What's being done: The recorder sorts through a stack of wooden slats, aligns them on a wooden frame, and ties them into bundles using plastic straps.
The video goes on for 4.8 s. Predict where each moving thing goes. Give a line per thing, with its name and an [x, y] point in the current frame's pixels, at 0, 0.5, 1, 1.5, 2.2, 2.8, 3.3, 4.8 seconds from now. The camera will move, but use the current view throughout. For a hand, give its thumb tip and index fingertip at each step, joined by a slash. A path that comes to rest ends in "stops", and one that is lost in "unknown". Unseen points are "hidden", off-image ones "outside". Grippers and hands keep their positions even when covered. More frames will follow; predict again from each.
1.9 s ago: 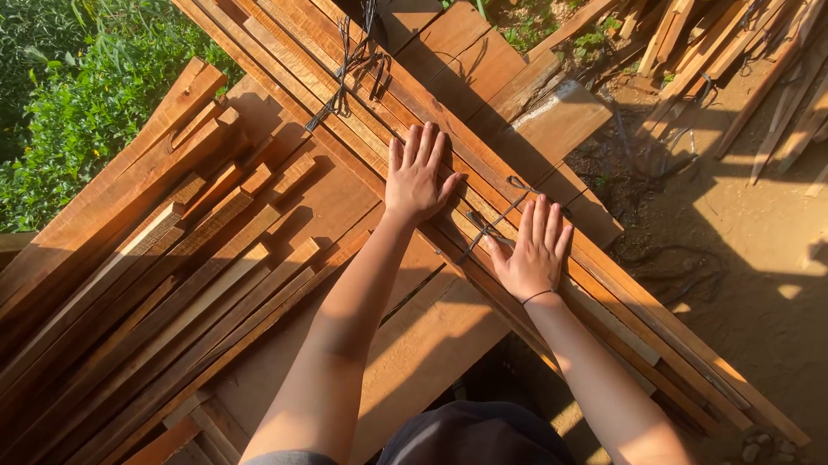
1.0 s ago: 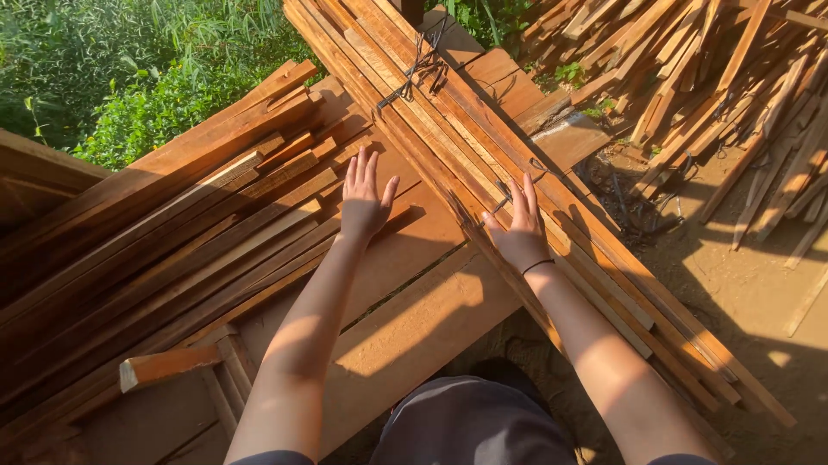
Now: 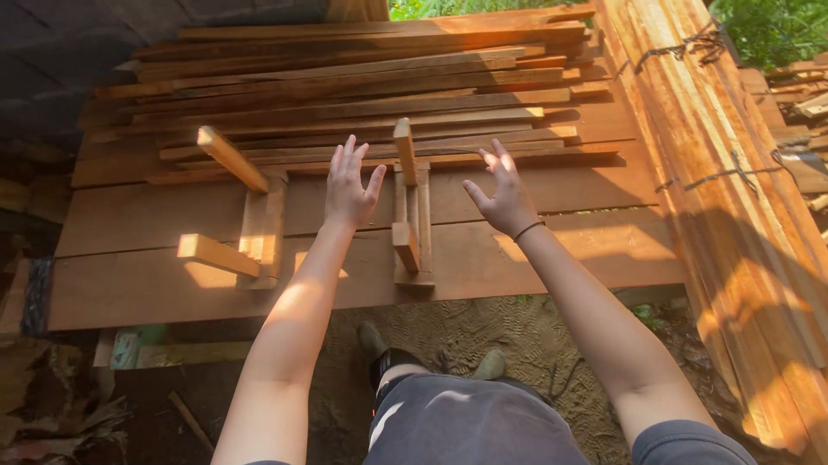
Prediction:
long reddish-brown wooden slat: hidden hidden hidden [374, 44] [374, 44] [374, 44] [374, 44] [368, 97]
light tan wooden slat with a pointed end: [356, 67] [356, 67] [356, 67] [356, 67] [356, 67] [356, 67] [367, 85] [366, 108]
left hand: [385, 169]/[367, 146] [264, 135]/[251, 118] [261, 138]/[257, 135] [256, 136]/[254, 137] [273, 129]/[264, 138] [319, 84]/[311, 81] [324, 84]/[315, 102] [331, 102]/[319, 101]
right hand: [466, 185]/[479, 152] [386, 134]/[405, 112] [405, 135]/[407, 136] [401, 136]/[400, 137] [385, 124]/[404, 123] [368, 80]/[390, 72] [360, 85]/[388, 93] [382, 107]/[382, 99]

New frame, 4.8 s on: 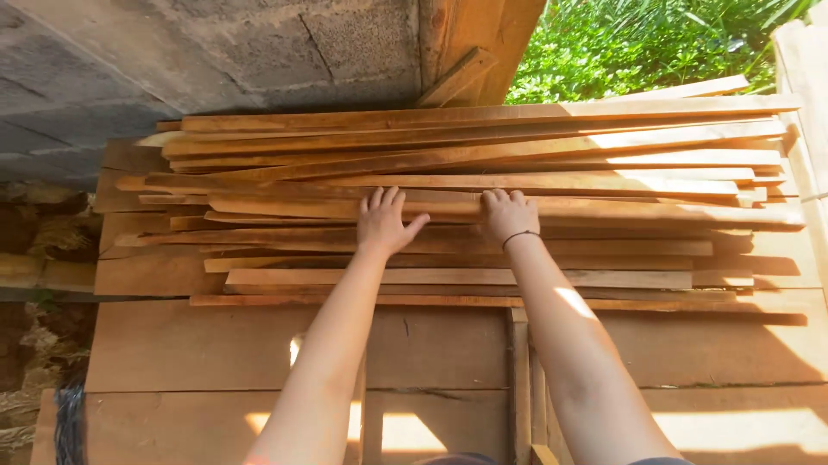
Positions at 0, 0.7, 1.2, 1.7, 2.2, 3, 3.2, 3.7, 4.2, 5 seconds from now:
long reddish-brown wooden slat: [472, 203] [462, 249] [466, 278] [454, 369] [453, 343] [436, 341] [434, 342] [435, 349] [434, 352] [433, 360]
left hand: [427, 215]/[402, 197] [415, 252]/[415, 232] [387, 284]/[383, 270] [419, 385]/[421, 358] [414, 350]/[419, 332] [414, 349]/[415, 328] [424, 341]/[416, 333] [424, 352]/[415, 333] [423, 358]/[413, 341] [419, 352]/[413, 341]
right hand: [486, 212]/[483, 195] [485, 264]/[488, 243] [508, 289]/[512, 270] [493, 377]/[495, 347] [469, 355]/[472, 334] [457, 351]/[462, 338] [456, 350]/[461, 333] [439, 359]/[455, 336] [448, 361]/[467, 343] [448, 362]/[460, 350]

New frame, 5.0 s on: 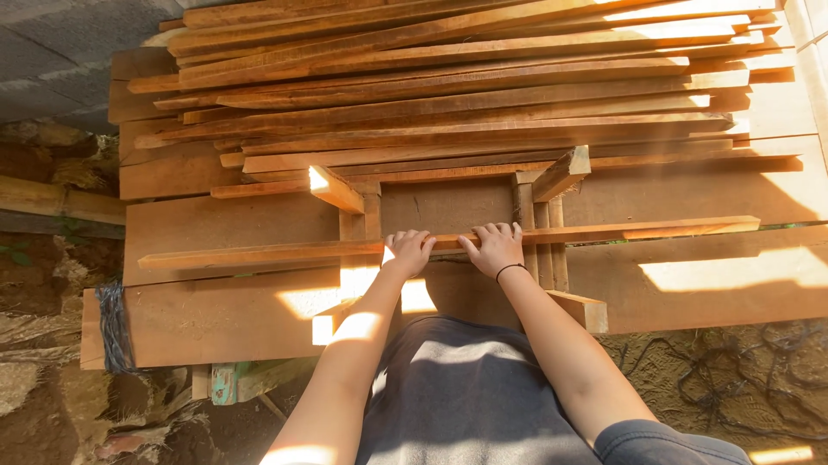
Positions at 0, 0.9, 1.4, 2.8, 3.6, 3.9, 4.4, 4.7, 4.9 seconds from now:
long reddish-brown wooden slat: [449, 242] [451, 259] [450, 261] [453, 281] stops
wooden slat with a dark tapered tip: [486, 132] [486, 132] [486, 132] [486, 132] [486, 132] [486, 132] [476, 117] [472, 111] [492, 106]
left hand: [435, 239]/[428, 234] [426, 270]/[418, 259] [432, 262]/[421, 257] [424, 289]/[419, 278] [431, 255]/[417, 254] [425, 192]/[413, 182] [404, 145]/[403, 134] [400, 137]/[398, 124] [391, 129]/[389, 115]
right hand: [463, 238]/[474, 231] [466, 268]/[486, 253] [466, 257]/[480, 251] [475, 290]/[485, 274] [466, 231]/[476, 229] [464, 172]/[481, 161] [494, 131]/[491, 129] [493, 127]/[501, 118] [492, 122]/[500, 104]

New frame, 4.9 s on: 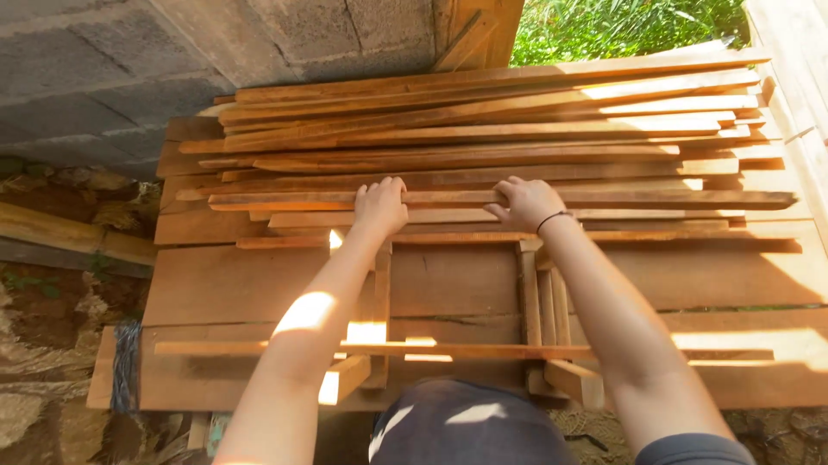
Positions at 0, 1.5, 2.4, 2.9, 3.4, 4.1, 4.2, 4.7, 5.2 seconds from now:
wooden slat with a dark tapered tip: [492, 199] [469, 289] [457, 298] [456, 302] [455, 309] [453, 320] [453, 318] [457, 331] [454, 334]
left hand: [401, 208]/[400, 195] [427, 300]/[429, 290] [436, 300]/[427, 289] [435, 310]/[424, 297] [440, 315]/[421, 306] [431, 326]/[422, 310] [430, 327]/[421, 311] [427, 342]/[415, 331] [429, 340]/[415, 324]
right hand: [492, 208]/[500, 193] [455, 299]/[462, 278] [452, 302]/[465, 292] [455, 313]/[468, 297] [452, 311]/[465, 303] [456, 327]/[467, 312] [455, 328]/[467, 313] [462, 340]/[472, 327] [453, 342]/[472, 328]

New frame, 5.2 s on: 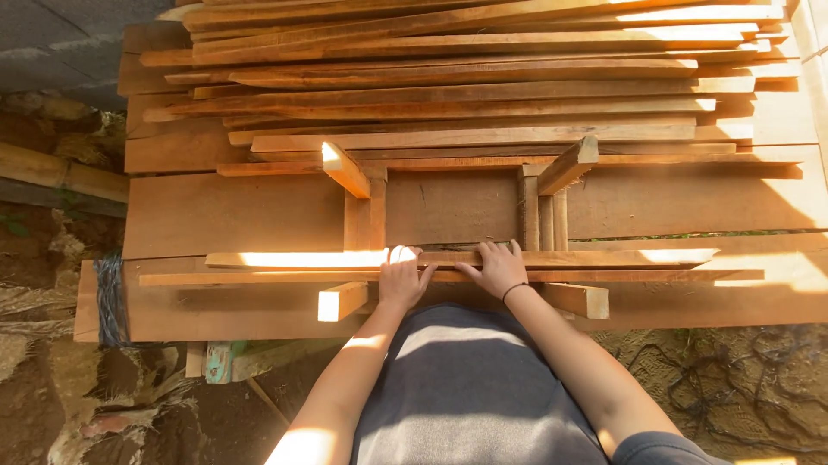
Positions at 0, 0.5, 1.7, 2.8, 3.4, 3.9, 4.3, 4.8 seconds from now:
shorter pale wooden slat: [474, 136] [474, 136] [474, 136] [474, 136] [474, 136] [474, 136] [472, 126] [476, 115]
left hand: [436, 265]/[420, 250] [435, 284]/[421, 259] [426, 296]/[407, 269] [432, 283]/[419, 253] [428, 282]/[414, 259] [433, 233]/[422, 232] [424, 171]/[416, 154] [408, 150]/[411, 143]
right hand: [460, 266]/[479, 253] [468, 285]/[477, 254] [467, 270]/[485, 270] [481, 273]/[486, 256] [478, 272]/[484, 257] [475, 217]/[483, 217] [500, 162]/[501, 134] [500, 141]/[501, 132]

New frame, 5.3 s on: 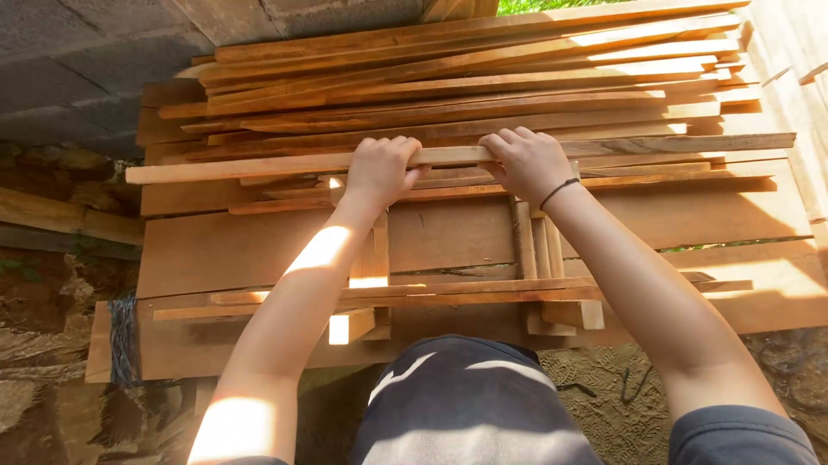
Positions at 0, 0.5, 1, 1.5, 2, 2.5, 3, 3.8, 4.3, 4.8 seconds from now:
shorter pale wooden slat: [459, 155] [466, 209] [452, 236] [442, 239] [444, 251] [446, 264] [442, 267] [444, 274] [446, 281] [449, 286]
left hand: [418, 175]/[415, 152] [423, 218]/[424, 202] [418, 249]/[422, 241] [417, 255]/[418, 244] [427, 267]/[422, 250] [425, 279]/[416, 265] [426, 269]/[415, 269] [424, 281]/[415, 269] [423, 283]/[415, 277] [424, 277]/[412, 285]
right hand: [486, 166]/[490, 143] [485, 215]/[486, 195] [464, 245]/[471, 235] [457, 252]/[462, 241] [452, 259]/[463, 244] [459, 274]/[471, 260] [460, 266]/[468, 263] [462, 278]/[473, 265] [461, 283]/[476, 274] [465, 276]/[473, 280]

